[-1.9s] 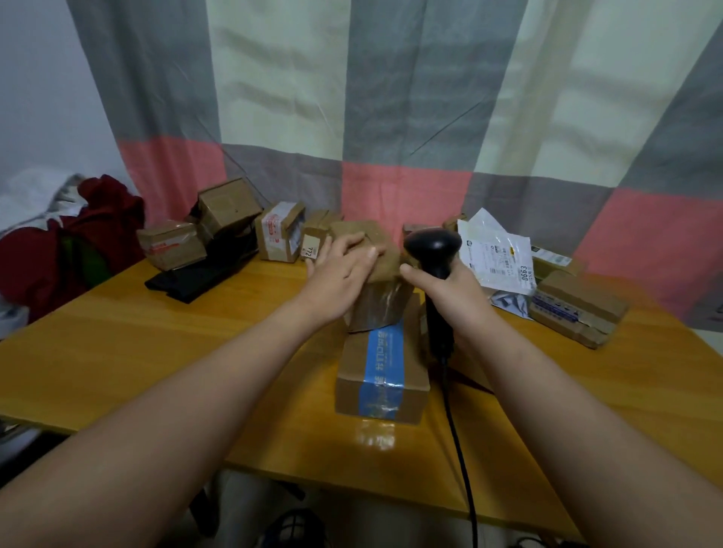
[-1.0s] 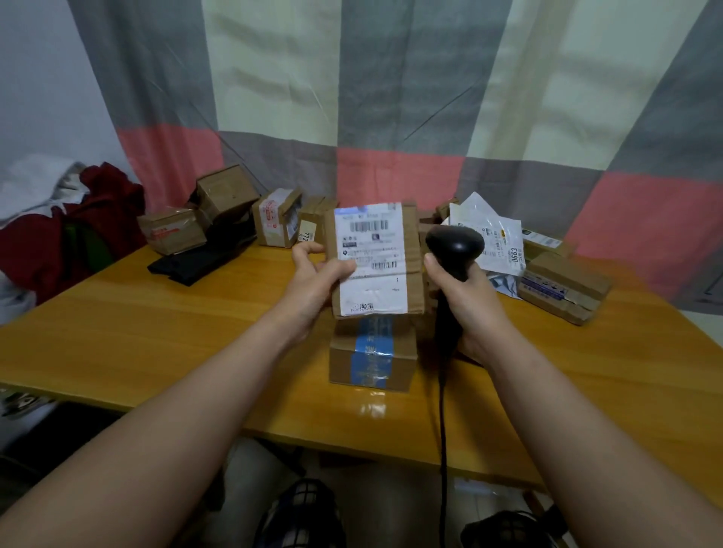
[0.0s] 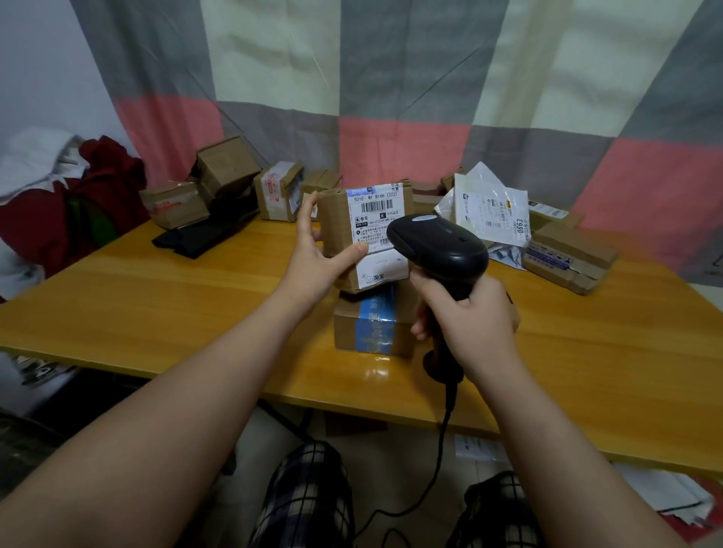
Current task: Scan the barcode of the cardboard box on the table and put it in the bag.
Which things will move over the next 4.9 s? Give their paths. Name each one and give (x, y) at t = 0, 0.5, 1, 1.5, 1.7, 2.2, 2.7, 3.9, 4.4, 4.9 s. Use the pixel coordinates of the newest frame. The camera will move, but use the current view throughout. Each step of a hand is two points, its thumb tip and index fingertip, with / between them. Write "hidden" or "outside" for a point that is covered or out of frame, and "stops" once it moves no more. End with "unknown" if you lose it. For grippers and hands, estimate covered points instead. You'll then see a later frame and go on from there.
black barcode scanner: (443, 269) (165, 360) (45, 503) (97, 501) (123, 514) (195, 490) (431, 372) (445, 371) (430, 361) (384, 373)
small cardboard box with large white label: (366, 237) outside outside outside outside outside stops
cardboard box with blue tape: (375, 321) (375, 321) (375, 321) (375, 321) (375, 321) (375, 321) (375, 321) (335, 298) (364, 293) (312, 276)
left hand: (367, 246)/(316, 191) (95, 423)/outside outside outside outside (54, 531)/(31, 475) (338, 367)/(325, 327) (329, 325)/(295, 282) (312, 343)/(283, 301) (309, 369)/(271, 324)
right hand: (413, 273)/(416, 291) (139, 403)/(156, 397) outside/(47, 512) outside/(100, 499) outside/(112, 521) (176, 541)/(188, 482) (401, 368)/(409, 383) (415, 372)/(423, 378) (394, 368)/(410, 347) (349, 386)/(360, 374)

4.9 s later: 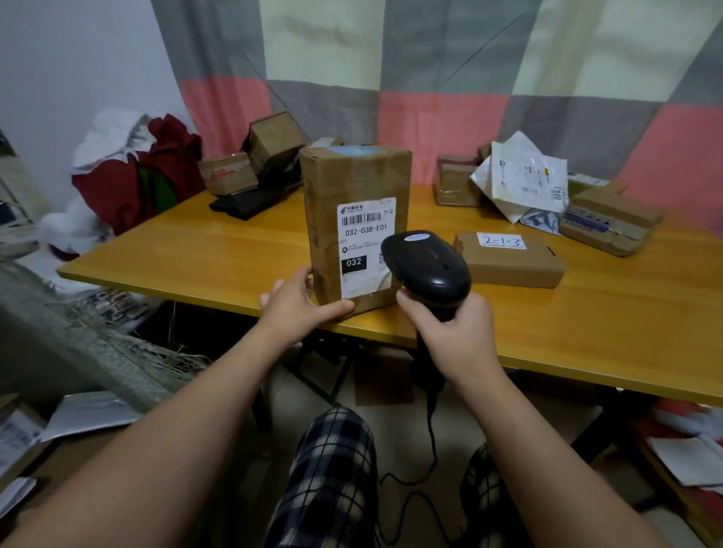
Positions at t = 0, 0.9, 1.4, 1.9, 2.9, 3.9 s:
black barcode scanner: (428, 282) (423, 293) (326, 289) (117, 399) (205, 361) (595, 291)
cardboard box with blue tape: (356, 226) (350, 222) (255, 228) outside (105, 408) hidden
left hand: (354, 299)/(320, 263) (351, 287)/(316, 252) (271, 302)/(233, 288) outside (80, 432)/(90, 406) (495, 275)/(489, 232)
right hand: (396, 293)/(406, 284) (400, 301)/(402, 303) (303, 320)/(309, 303) (123, 427)/(126, 378) (198, 379)/(205, 357) (558, 281)/(567, 276)

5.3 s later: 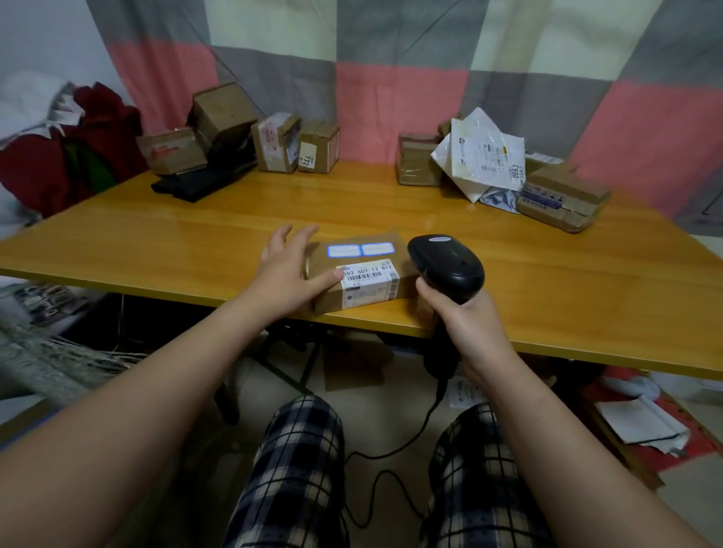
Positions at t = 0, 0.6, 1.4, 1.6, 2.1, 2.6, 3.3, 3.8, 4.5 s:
black barcode scanner: (446, 280) (424, 291) (400, 322) (393, 320) (150, 357) (30, 385) (293, 239) (552, 192) (515, 111)
flat cardboard box with blue-edged stickers: (359, 272) (362, 266) (338, 247) (331, 247) outside outside outside hidden hidden
left hand: (342, 272)/(316, 225) (332, 265)/(313, 244) (309, 258)/(284, 199) (306, 261)/(277, 203) (8, 435)/outside outside (199, 273)/(190, 239) (417, 208)/(411, 179) (437, 117)/(394, 126)
right hand: (416, 277)/(426, 261) (391, 295)/(414, 269) (376, 333)/(386, 337) (365, 334)/(378, 329) (133, 404)/(135, 360) (18, 423)/(23, 390) (261, 251)/(278, 251) (520, 179)/(523, 197) (492, 100)/(499, 108)

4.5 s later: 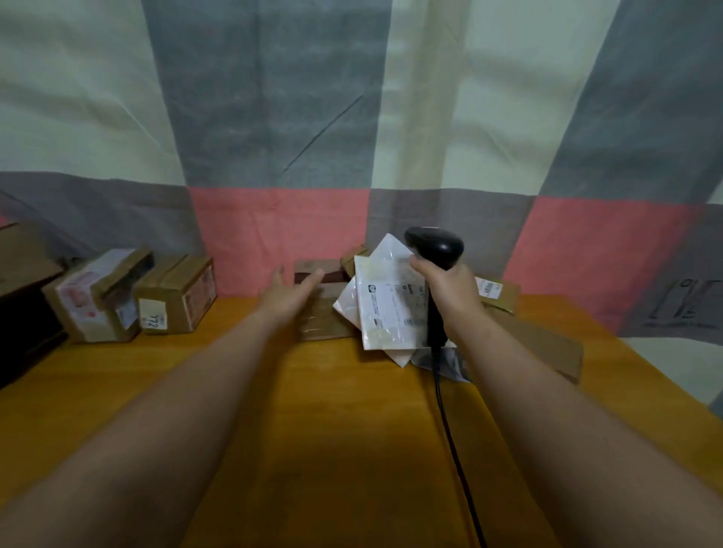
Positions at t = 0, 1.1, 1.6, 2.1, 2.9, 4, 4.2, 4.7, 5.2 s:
black barcode scanner: (435, 262) (289, 492) outside outside outside hidden hidden hidden hidden
white padded mailer marked 0663: (392, 301) outside outside outside outside outside outside hidden hidden
white bubble mailer with yellowish patch: (350, 303) (212, 489) outside stops
cardboard box with black tape: (322, 301) (142, 515) outside stops
narrow brown cardboard box: (354, 261) (231, 381) (271, 441) stops
crumpled grey plastic mailer: (443, 363) (436, 417) (414, 390) stops
left hand: (331, 265)/(279, 266) (90, 464)/(112, 444) outside/(133, 491) outside outside outside outside unknown
right hand: (401, 250)/(413, 255) (226, 515)/(246, 487) outside outside outside unknown

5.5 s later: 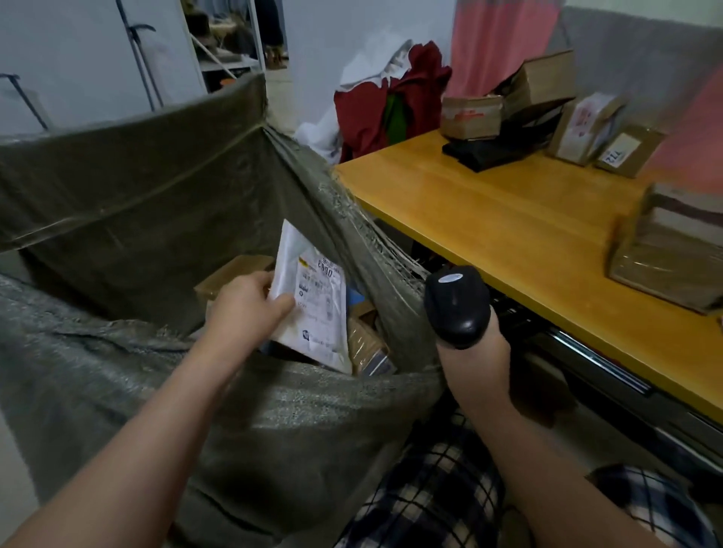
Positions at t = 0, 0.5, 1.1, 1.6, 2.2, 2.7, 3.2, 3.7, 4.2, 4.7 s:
black barcode scanner: (458, 305) (453, 312) (685, 379) outside outside outside outside outside (601, 311) (290, 285)
white padded mailer marked 0663: (312, 297) (349, 305) (363, 332) (363, 332) (363, 332) (363, 332) (363, 332) (363, 332) (363, 332) hidden
white bubble mailer with yellowish patch: outside outside outside outside outside (705, 329) (692, 304) (694, 308) (480, 299) (251, 317)
large green woven sack: (203, 316) (203, 316) (203, 316) (203, 316) (203, 316) (203, 316) (203, 316) (203, 316) (203, 316) (183, 345)
left hand: (287, 293)/(282, 285) (355, 301)/(341, 308) (576, 330)/(569, 286) outside (722, 285)/outside (711, 304)/(705, 291) (690, 287)/(687, 282) (682, 287)/(681, 283) (441, 288)/(446, 279) (226, 427)/(201, 393)
right hand: (435, 327)/(455, 307) (440, 330)/(455, 301) (638, 388)/(670, 365) outside outside outside outside outside (543, 342)/(571, 307) (297, 321)/(297, 284)

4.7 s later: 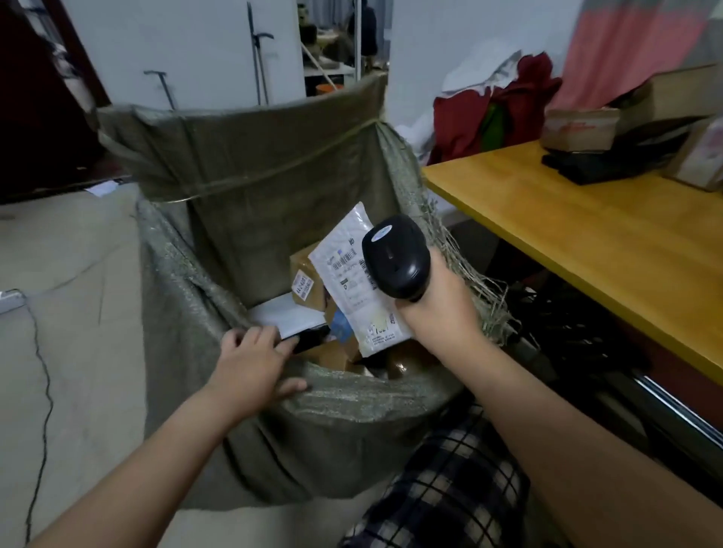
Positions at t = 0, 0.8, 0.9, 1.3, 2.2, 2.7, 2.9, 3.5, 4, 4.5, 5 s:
black barcode scanner: (396, 259) (348, 332) (361, 320) (461, 294) outside outside outside outside outside outside outside
white bubble mailer with yellowish patch: (359, 280) (399, 289) (399, 289) (399, 289) hidden hidden hidden hidden hidden hidden hidden
large green woven sack: (288, 299) (272, 320) (276, 318) (288, 310) (485, 238) stops
left hand: (316, 376)/(294, 345) (319, 383)/(323, 379) (326, 372)/(325, 370) (420, 325)/(400, 304) outside outside/(717, 219) (721, 205)/(681, 232) outside outside outside outside
right hand: (398, 291)/(403, 258) (356, 363)/(346, 336) (357, 354)/(356, 322) (443, 320)/(459, 287) outside outside outside outside outside outside outside

